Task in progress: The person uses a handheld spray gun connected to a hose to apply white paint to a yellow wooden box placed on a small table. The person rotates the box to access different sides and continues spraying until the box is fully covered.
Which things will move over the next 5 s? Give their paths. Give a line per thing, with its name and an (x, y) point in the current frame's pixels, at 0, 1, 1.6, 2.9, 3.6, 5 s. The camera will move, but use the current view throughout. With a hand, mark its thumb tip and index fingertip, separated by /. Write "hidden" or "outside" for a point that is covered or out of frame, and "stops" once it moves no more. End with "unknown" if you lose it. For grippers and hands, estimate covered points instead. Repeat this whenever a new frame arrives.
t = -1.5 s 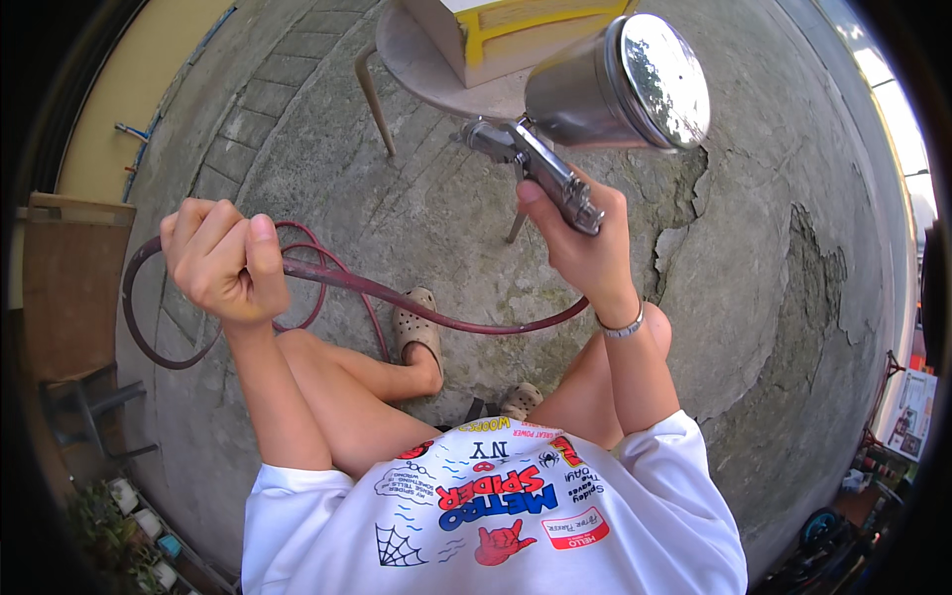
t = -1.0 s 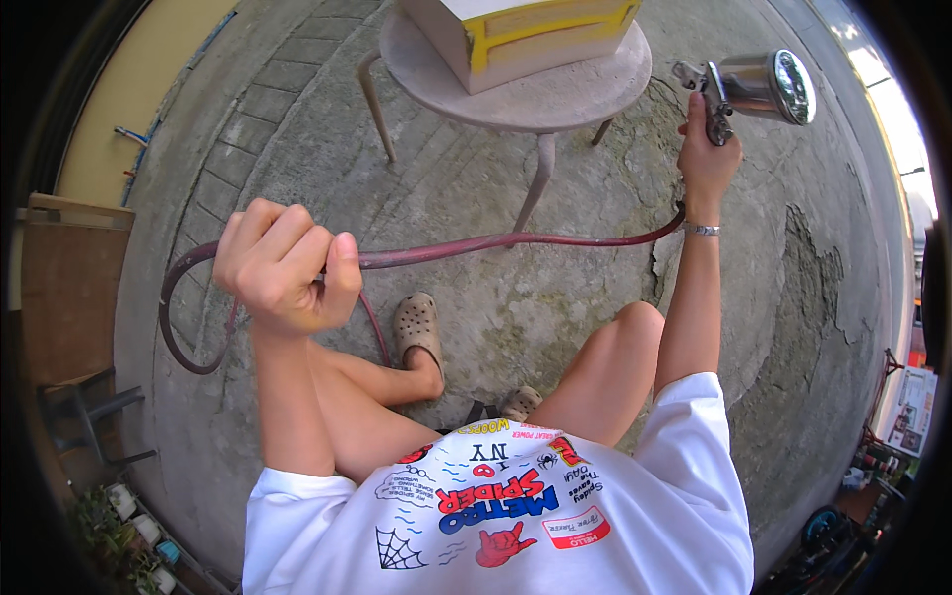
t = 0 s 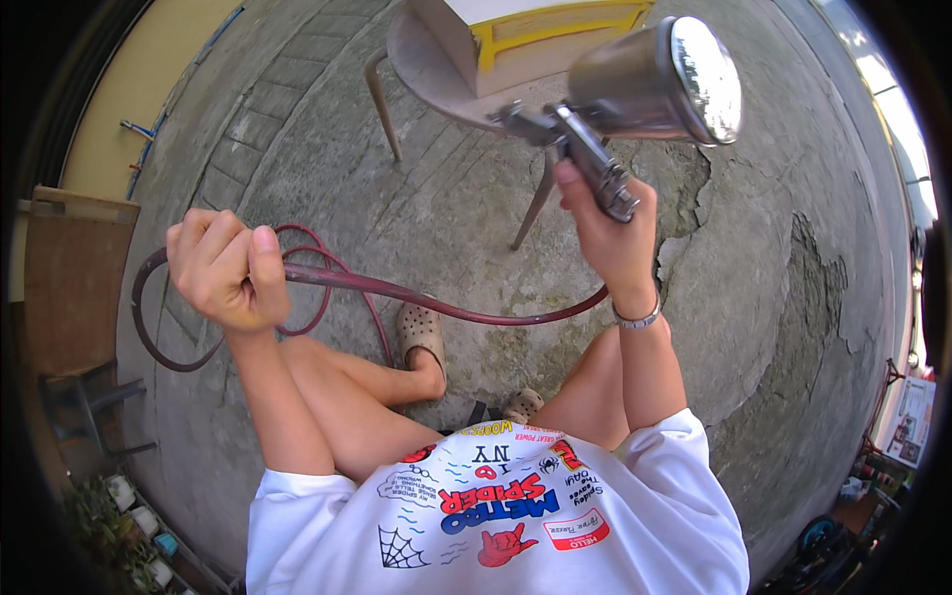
metal spray gun: (598, 122) (662, 106) (575, 111) (629, 102) (673, 86) (566, 112)
red air hose: (364, 284) (368, 270) (353, 281) (359, 271) (364, 255) (340, 277)
shiny round paint cup lid: (705, 80) (766, 93) (693, 68) (747, 84) (776, 75) (743, 81)
left hand: (271, 228)/(257, 260) (288, 231)/(271, 261) (264, 228)/(252, 261) (274, 228)/(259, 261) (283, 221)/(263, 256) (252, 219)/(243, 250)
right hand: (552, 170)/(563, 177) (620, 136)/(617, 147) (529, 165)/(546, 173) (585, 141)/(588, 146) (626, 112)/(630, 126) (514, 187)/(532, 181)

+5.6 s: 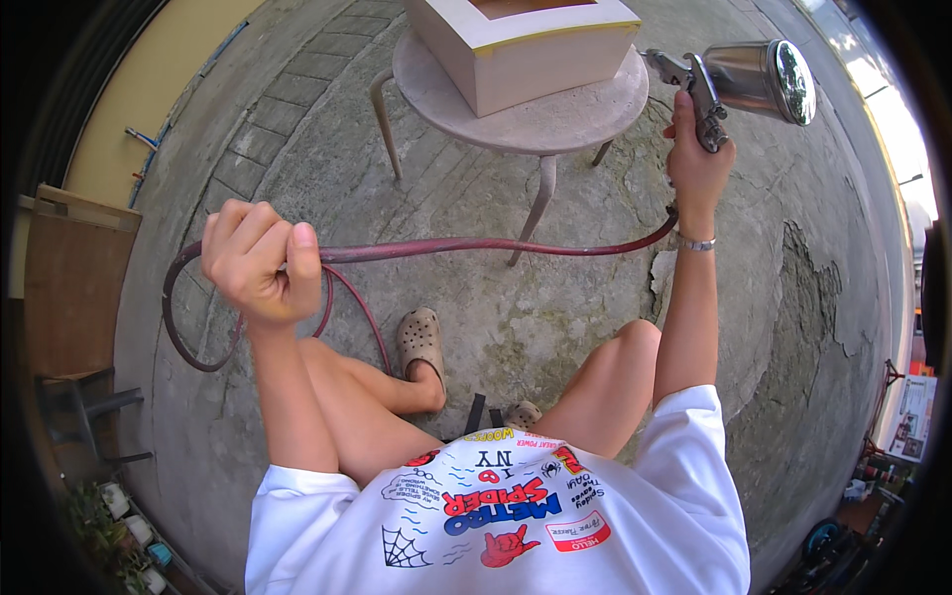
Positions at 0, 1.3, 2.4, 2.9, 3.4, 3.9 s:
metal spray gun: (714, 86) (641, 92) (643, 95) (561, 101) (720, 71) (730, 99)
red air hose: (387, 250) (359, 268) (367, 286) (348, 282) (378, 249) (370, 252)
shiny round paint cup lid: (793, 82) (753, 65) (759, 64) (695, 39) (803, 63) (815, 104)
left hand: (307, 226)/(287, 257) (273, 230)/(260, 262) (279, 244)/(268, 271) (270, 227)/(256, 259) (301, 223)/(278, 256) (286, 220)/(269, 253)
right hand: (676, 94)/(670, 118) (597, 123)/(602, 142) (597, 130)/(599, 147) (512, 163)/(537, 166) (677, 81)/(673, 106) (687, 106)/(676, 126)

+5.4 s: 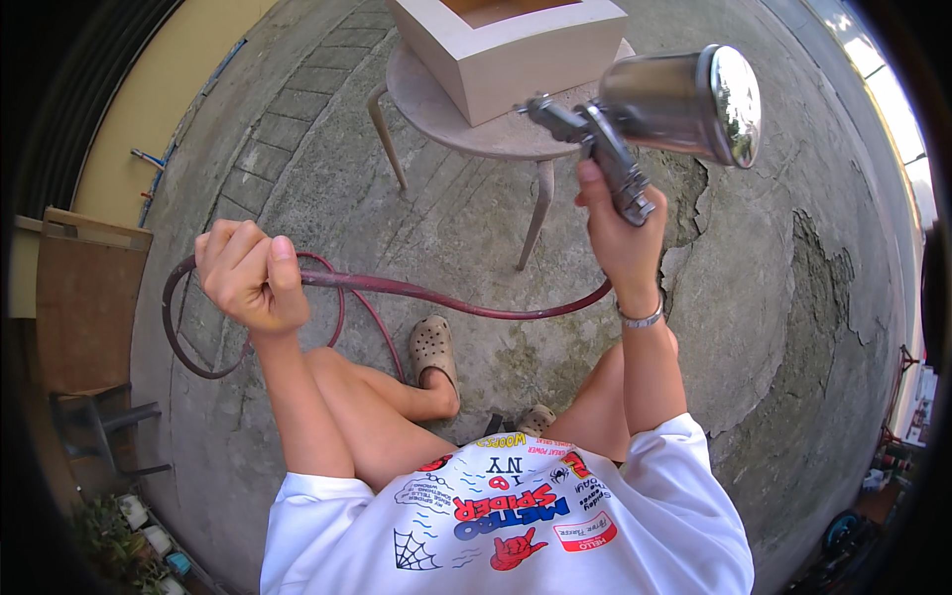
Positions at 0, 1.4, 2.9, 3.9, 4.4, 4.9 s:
metal spray gun: (616, 125) (587, 153) (549, 181) (659, 139) (614, 107) (750, 92)
red air hose: (372, 284) (367, 292) (366, 299) (375, 283) (367, 282) (405, 234)
shiny round paint cup lid: (732, 106) (696, 131) (632, 145) (753, 123) (735, 66) (825, 99)
left hand: (289, 237)/(276, 269) (304, 244)/(288, 273) (307, 244)/(291, 272) (304, 236)/(287, 269) (284, 231)/(272, 265) (346, 221)/(312, 250)
right hand: (574, 167)/(580, 173) (550, 193)/(558, 194) (517, 226)/(536, 229) (615, 168)/(612, 174) (562, 153)/(576, 162) (708, 92)/(698, 114)

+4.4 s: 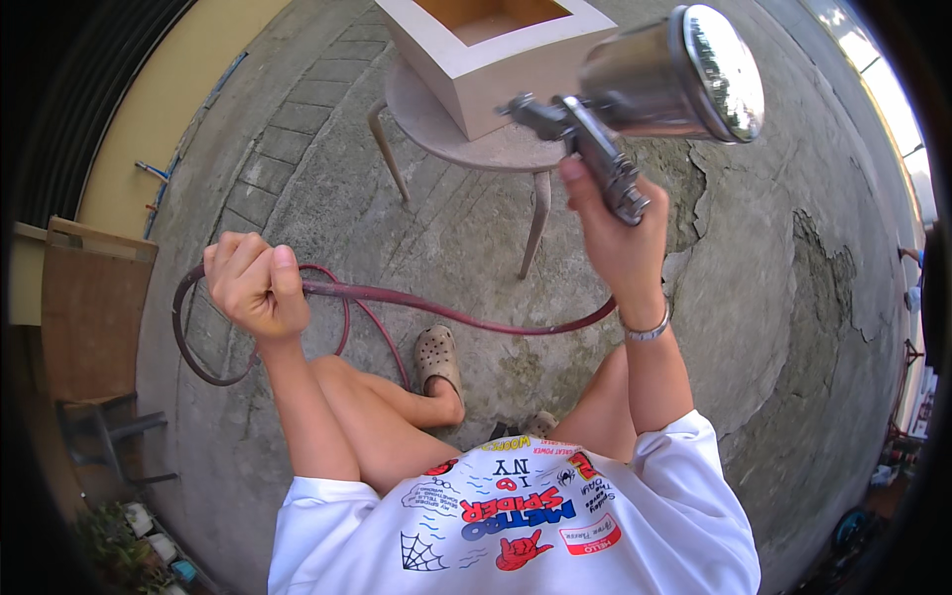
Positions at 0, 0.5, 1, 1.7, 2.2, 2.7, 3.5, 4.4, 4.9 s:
metal spray gun: (604, 119) (741, 96) (665, 233) (650, 242) (640, 237) (590, 327) hidden outside hidden
red air hose: (372, 293) (412, 248) (414, 284) outside stops
shiny round paint cup lid: (721, 73) (815, 98) (721, 232) (708, 244) (696, 238) (623, 331) hidden hidden hidden
left hand: (290, 246)/(279, 278) (349, 236)/(318, 264) (413, 312)/(381, 284) (496, 328)/(481, 285) (491, 321)/(472, 283) (481, 333)/(462, 326) unknown
right hand: (555, 167)/(569, 175) (699, 98)/(691, 120) (637, 238)/(631, 245) (622, 247)/(620, 256) (609, 246)/(612, 251) (563, 334)/(583, 327) outside/(691, 572) unknown

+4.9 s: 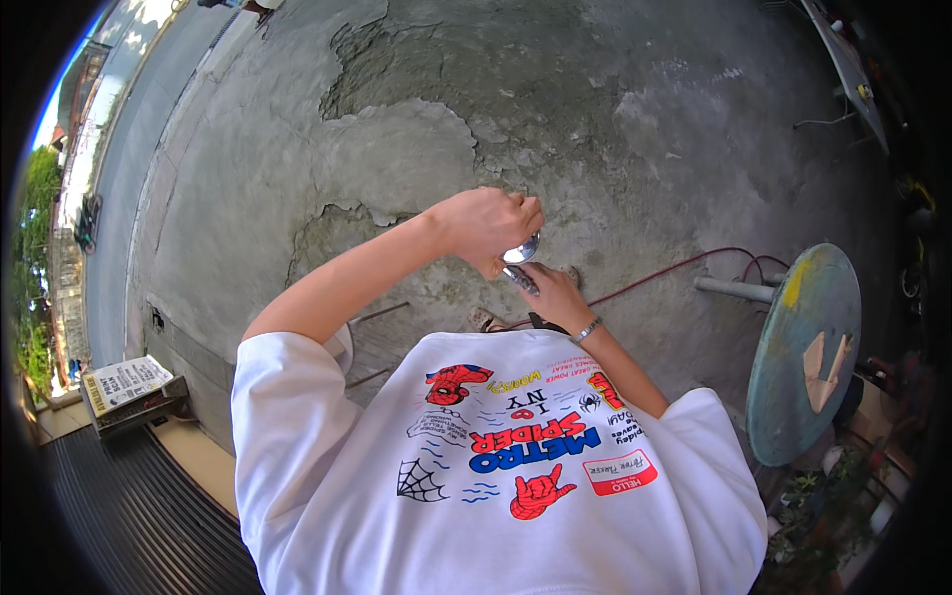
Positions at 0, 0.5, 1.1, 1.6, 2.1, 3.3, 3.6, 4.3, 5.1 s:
metal spray gun: (518, 271) (561, 232) (578, 203) (570, 152) (550, 110) (758, 111) (790, 133) (732, 20) (680, 1)
red air hose: (654, 275) (654, 275) (654, 275) (654, 275) (654, 275) (713, 121) (767, 159) (615, 272) (615, 272)
shiny round paint cup lid: (521, 242) (597, 191) (598, 70) (583, 70) (570, 45) (777, 116) (809, 137) (742, 12) outside
left hand: (492, 252)/(514, 226) (567, 197)/(596, 176) (581, 98)/(596, 47) (570, 93)/(589, 47) (584, 69)/(597, 40) (558, 106)/(555, 111) (569, 126)/(565, 140) (625, 45)/(620, 54) (758, 127)/(755, 128)
right hand: (521, 292)/(518, 263) (562, 257)/(563, 226) (578, 234)/(578, 209) (564, 166)/(568, 151) (546, 132)/(554, 107) (752, 110)/(751, 117) (772, 124)/(772, 137) (727, 28)/(727, 32) (693, 17)/(683, 15)

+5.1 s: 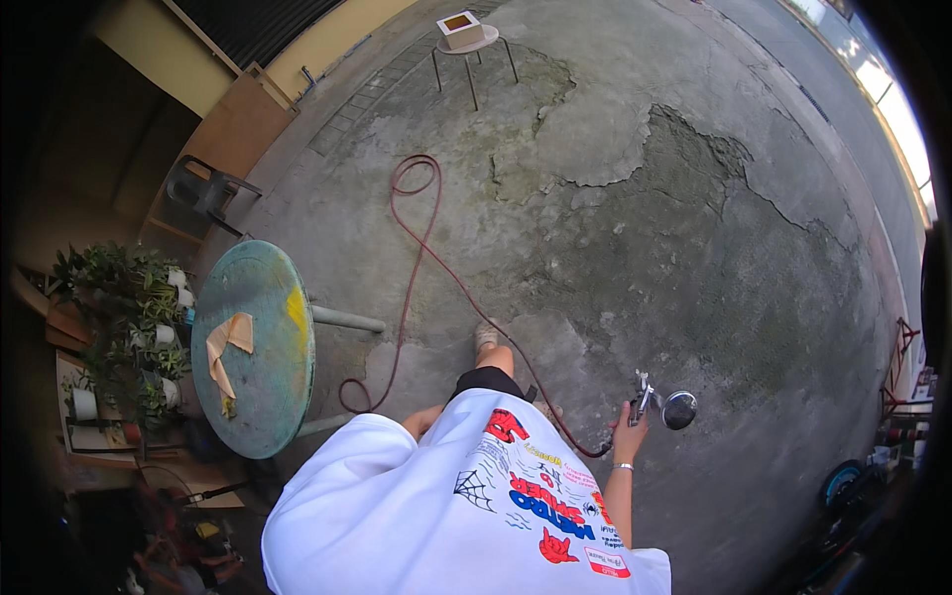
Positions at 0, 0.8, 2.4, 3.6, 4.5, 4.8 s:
metal spray gun: (654, 402) (572, 308) (514, 195) (457, 96) (399, 26) outside
red air hose: (424, 247) (424, 247) (424, 247) (424, 247) (457, 212) (479, 261)
shiny round paint cup lid: (680, 411) (596, 299) (517, 179) (470, 80) (395, 17) outside
left hand: (458, 417)/(462, 418) (426, 371)/(429, 379) (415, 303)/(422, 309) (360, 241)/(364, 251) (464, 120)/(462, 133) (482, 186)/(482, 199)
right hand: (625, 404)/(635, 400) (548, 324)/(563, 318) (514, 210)/(515, 200) (450, 107)/(455, 100) (399, 31)/(401, 29) (454, 8)/(454, 6)

